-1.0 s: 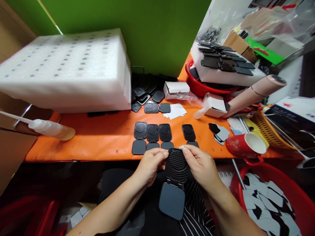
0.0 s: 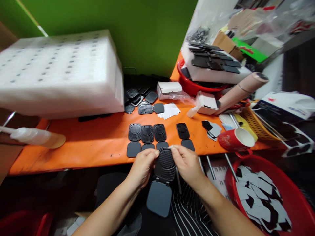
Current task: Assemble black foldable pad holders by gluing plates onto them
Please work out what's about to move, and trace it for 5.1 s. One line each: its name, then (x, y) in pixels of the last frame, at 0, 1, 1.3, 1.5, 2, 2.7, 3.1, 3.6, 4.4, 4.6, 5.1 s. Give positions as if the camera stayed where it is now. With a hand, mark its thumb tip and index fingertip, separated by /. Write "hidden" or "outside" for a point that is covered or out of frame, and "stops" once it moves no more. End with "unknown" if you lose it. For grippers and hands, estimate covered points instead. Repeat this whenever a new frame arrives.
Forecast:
black hinged pad holder: (162, 180) (161, 196) (160, 197) (160, 197) (160, 199) (160, 202) (159, 202) (159, 202) (157, 200) stops
small white wipe: (171, 147) (162, 161) (161, 162) (161, 162) (160, 163) (160, 164) (160, 164) (159, 164) hidden hidden hidden
left hand: (159, 153)/(160, 156) (155, 169)/(160, 172) (154, 168)/(155, 170) (154, 168)/(154, 170) (155, 170)/(153, 173) (152, 169)/(155, 171) (152, 168)/(153, 172) (151, 169)/(151, 175) (143, 172)/(146, 178) (143, 173)/(145, 177) (144, 171)/(145, 175)
right hand: (172, 150)/(165, 151) (164, 162)/(160, 172) (163, 163)/(159, 173) (163, 163)/(159, 173) (162, 165)/(159, 175) (162, 165)/(159, 175) (161, 165)/(159, 175) (160, 166)/(157, 175) (157, 166)/(154, 175) stops

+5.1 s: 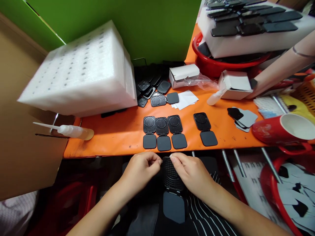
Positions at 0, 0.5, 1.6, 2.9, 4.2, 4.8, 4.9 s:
left hand: (160, 162)/(161, 167) (157, 158)/(161, 160) (157, 161)/(159, 165) (159, 159)/(163, 159) (164, 158)/(163, 161) (165, 161)/(162, 164) (165, 163)/(163, 164)

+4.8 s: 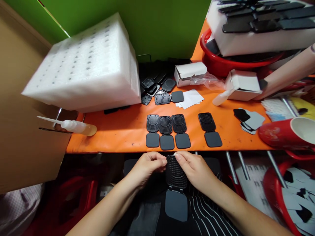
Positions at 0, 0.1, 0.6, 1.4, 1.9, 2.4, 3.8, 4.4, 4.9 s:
left hand: (169, 161)/(166, 163) (169, 162)/(166, 163) (169, 164)/(165, 165) (169, 167)/(165, 164) (164, 154)/(165, 164) (166, 164)/(167, 166) (160, 166)/(164, 170) (168, 164)/(169, 159) (169, 164)/(166, 163)

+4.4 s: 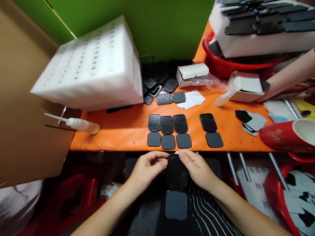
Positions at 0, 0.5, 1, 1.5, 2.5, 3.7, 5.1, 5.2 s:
black hinged pad holder: (177, 187) (177, 189) (177, 189) (176, 190) (178, 186) (168, 191) (168, 172) (167, 167)
small white wipe: (177, 152) (177, 154) (176, 154) (175, 152) (173, 147) (179, 164) (186, 137) (185, 131)
left hand: (169, 163)/(170, 158) (170, 163)/(168, 161) (166, 160)/(169, 160) (165, 160)/(169, 164) (174, 168)/(183, 162) (176, 170)/(181, 179) (172, 154)/(176, 156) (169, 147)/(172, 149)
right hand: (179, 153)/(176, 162) (179, 156)/(177, 166) (179, 155)/(176, 165) (177, 156)/(175, 165) (177, 151)/(169, 151) (182, 166)/(186, 174) (187, 141)/(186, 144) (185, 133)/(185, 138)

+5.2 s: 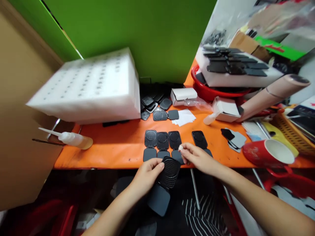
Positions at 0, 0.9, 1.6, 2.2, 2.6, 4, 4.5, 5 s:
black hinged pad holder: (164, 186) (132, 156) (136, 158) (155, 169) (160, 172) (204, 190) (189, 190) (186, 190)
thin grey ring: hidden hidden (135, 123) (155, 150) (161, 153) hidden (187, 165) (187, 168)
left hand: (166, 164)/(168, 166) (130, 152)/(136, 146) (133, 157)/(138, 142) (157, 156)/(159, 146) (163, 160)/(163, 150) (179, 164)/(182, 156) (186, 173)/(184, 164) (181, 169)/(180, 163)
right hand: (180, 150)/(181, 155) (113, 68)/(117, 69) (135, 113)/(140, 117) (158, 142)/(161, 144) (165, 149)/(166, 154) (183, 154)/(185, 164) (188, 154)/(187, 161) (185, 157)/(184, 161)

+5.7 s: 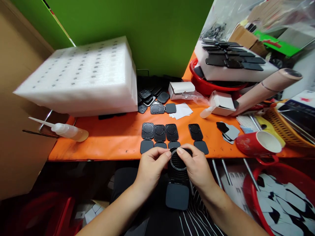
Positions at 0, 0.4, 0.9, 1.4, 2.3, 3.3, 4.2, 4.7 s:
black hinged pad holder: (178, 180) (178, 179) (178, 178) (177, 174) (179, 173) (178, 174) (182, 174) (177, 172)
thin grey ring: (180, 159) (179, 159) (178, 158) (179, 158) (179, 158) (179, 157) (182, 154) (174, 156)
left hand: (171, 153)/(171, 154) (170, 154)/(171, 152) (169, 154)/(171, 152) (169, 153)/(172, 153) (171, 151)/(172, 157) (171, 151)/(170, 153) (174, 152)/(174, 148) (172, 159)/(173, 152)
right hand: (177, 148)/(175, 153) (176, 148)/(174, 153) (177, 148)/(175, 153) (177, 150)/(176, 155) (177, 150)/(176, 154) (177, 147)/(175, 152) (179, 144)/(176, 149) (179, 141)/(173, 149)

